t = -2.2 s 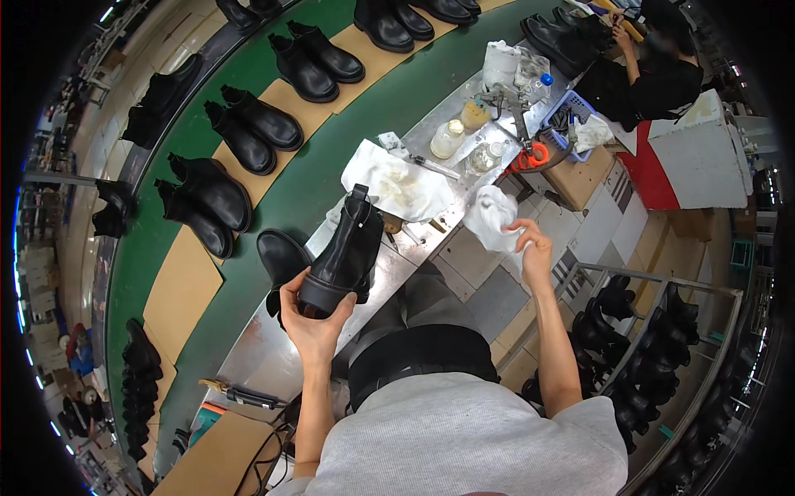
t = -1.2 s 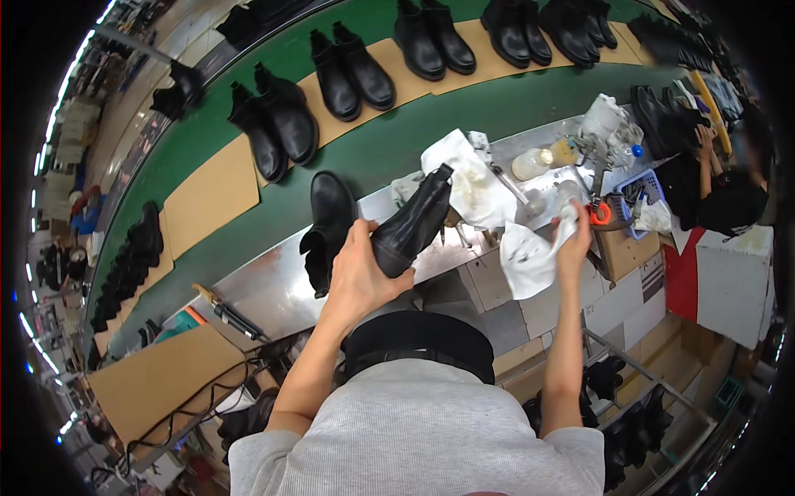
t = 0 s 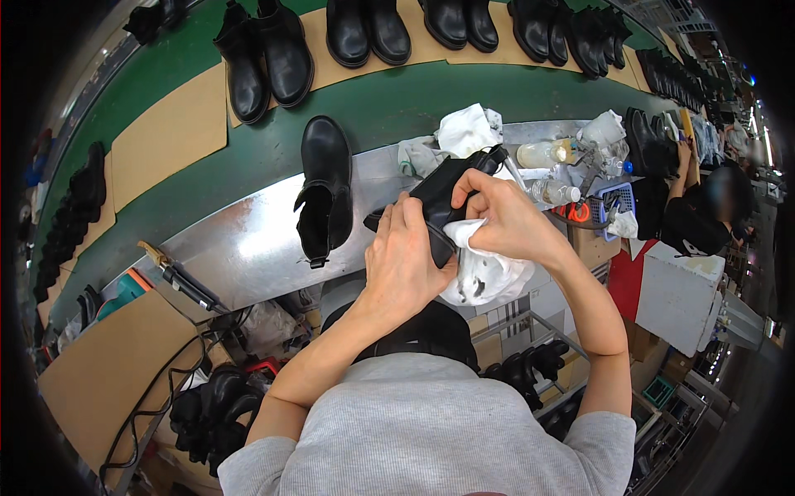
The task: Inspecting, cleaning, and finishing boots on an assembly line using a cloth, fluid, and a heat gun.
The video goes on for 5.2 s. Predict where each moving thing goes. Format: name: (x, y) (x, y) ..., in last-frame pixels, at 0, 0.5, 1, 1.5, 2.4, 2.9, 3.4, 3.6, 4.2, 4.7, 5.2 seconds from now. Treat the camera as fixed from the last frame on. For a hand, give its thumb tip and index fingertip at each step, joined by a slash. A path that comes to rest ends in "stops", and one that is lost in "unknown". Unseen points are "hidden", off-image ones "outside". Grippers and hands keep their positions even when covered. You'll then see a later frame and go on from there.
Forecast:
right hand: (476, 235)/(467, 209) (468, 235)/(464, 210) (469, 235)/(462, 212) (465, 232)/(458, 205) (474, 231)/(465, 208) (472, 232)/(466, 208) (474, 234)/(468, 211) (472, 236)/(467, 212) (462, 227)/(460, 202) stops

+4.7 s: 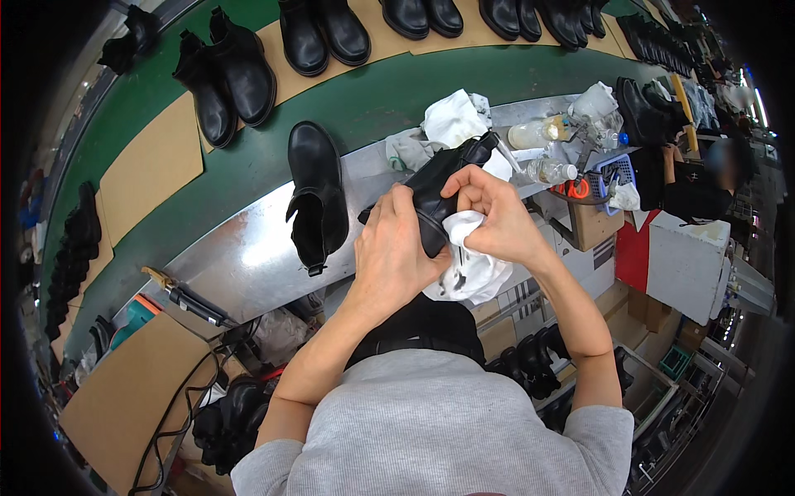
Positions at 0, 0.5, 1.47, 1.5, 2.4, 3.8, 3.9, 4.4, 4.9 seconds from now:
black ankle boot: (434, 185) (432, 188) (443, 225) (440, 225) (444, 235) stops
white cloth with dark stains: (470, 265) (468, 262) (488, 256) (491, 260) (488, 263) stops
left hand: (439, 246)/(407, 203) (432, 244)/(404, 200) (416, 253)/(422, 198) (415, 254)/(423, 198) (416, 262)/(416, 211) stops
right hand: (457, 230)/(451, 203) (456, 227)/(446, 195) (453, 221)/(449, 203) (454, 225)/(450, 206) (451, 222)/(451, 218) stops

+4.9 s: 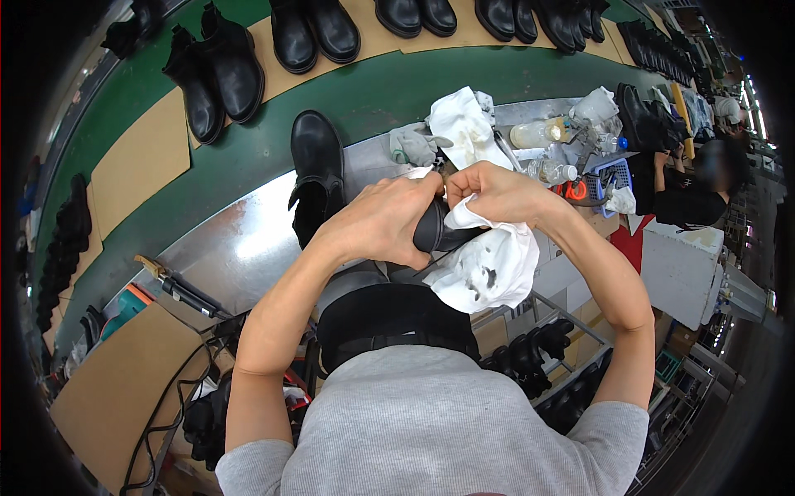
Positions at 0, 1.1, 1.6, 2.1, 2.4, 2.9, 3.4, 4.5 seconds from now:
black ankle boot: (443, 229) (438, 209) (442, 223) (440, 231) (441, 233) (443, 234) stops
left hand: (418, 256)/(423, 203) (421, 236)/(421, 185) (422, 248)/(426, 195) (416, 257)/(423, 206) (417, 255)/(423, 205) (418, 260)/(423, 210) (421, 261)/(427, 209) (423, 257)/(429, 206)
right hand: (458, 217)/(456, 217) (465, 217)/(458, 193) (461, 217)/(456, 209) (460, 225)/(455, 220) (460, 227)/(453, 218) (461, 227)/(453, 222) (465, 230)/(458, 222) (465, 230)/(466, 223)

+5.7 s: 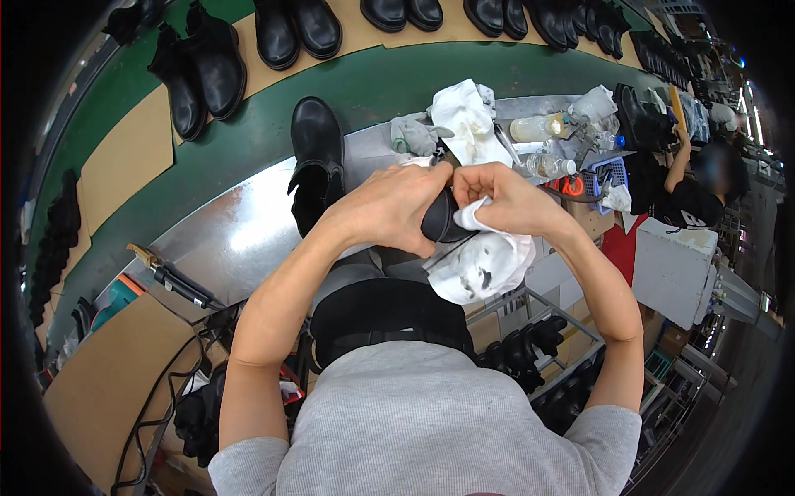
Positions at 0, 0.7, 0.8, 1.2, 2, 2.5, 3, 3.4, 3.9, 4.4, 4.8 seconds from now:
black ankle boot: (446, 221) (449, 224) (449, 224) (449, 224) (448, 222) (448, 221) (432, 217) (425, 211) (434, 213) (444, 221) (444, 224)
right hand: (464, 223)/(466, 214) (463, 210)/(464, 206) (462, 210)/(463, 209) (461, 212)/(463, 209) (461, 205)/(464, 205) (459, 200)/(450, 199) (438, 187)/(430, 188) (432, 192)/(428, 192) (438, 188)/(434, 187) (451, 192)/(448, 200) (460, 204)/(455, 206)

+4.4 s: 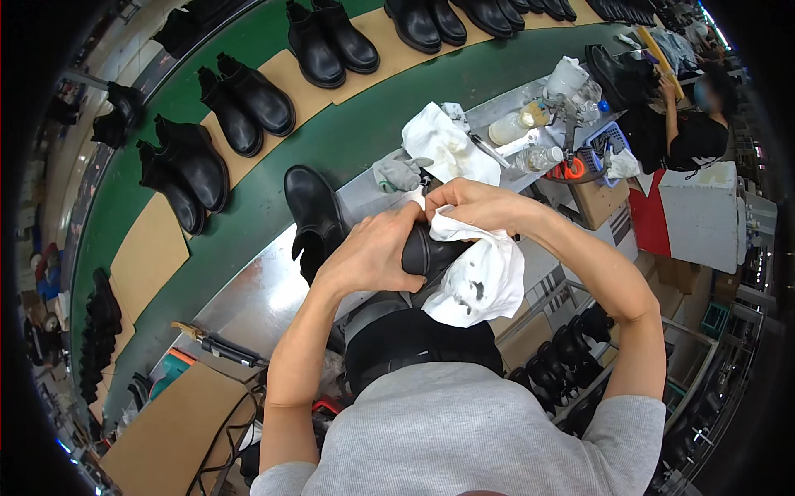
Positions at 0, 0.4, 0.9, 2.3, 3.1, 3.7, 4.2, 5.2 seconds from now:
right hand: (432, 224)/(433, 232) (443, 234)/(440, 237) (448, 237)/(443, 237) (448, 234)/(449, 236) (446, 233)/(447, 232) (446, 230)/(448, 230) (445, 227)/(446, 228) (451, 231)/(451, 230)

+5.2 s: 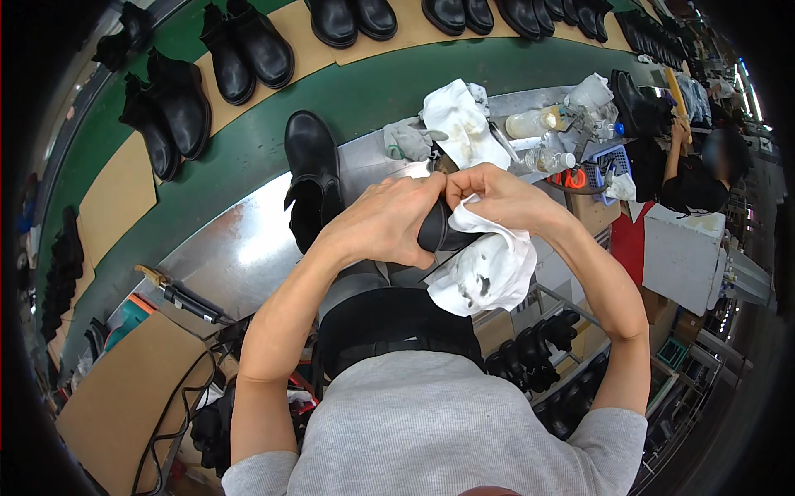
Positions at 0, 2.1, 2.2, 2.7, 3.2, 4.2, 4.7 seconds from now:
black ankle boot: (446, 231) (450, 207) (431, 206) (439, 204) (436, 181) (427, 194) (370, 154)
white cloth with dark stains: (486, 263) (512, 218) (504, 239) (496, 215) (476, 231) (559, 174) (439, 172)
left hand: (425, 258)/(431, 204) (422, 249)/(420, 188) (419, 246)/(413, 185) (431, 250)/(414, 182) (433, 233)/(405, 171) (417, 244)/(386, 184) (385, 212)/(329, 162)
right hand: (460, 216)/(461, 215) (498, 171)/(480, 146) (469, 195)/(446, 162) (478, 159)/(466, 150) (466, 193)/(456, 172) (540, 136)/(517, 134) (478, 144)/(485, 122)

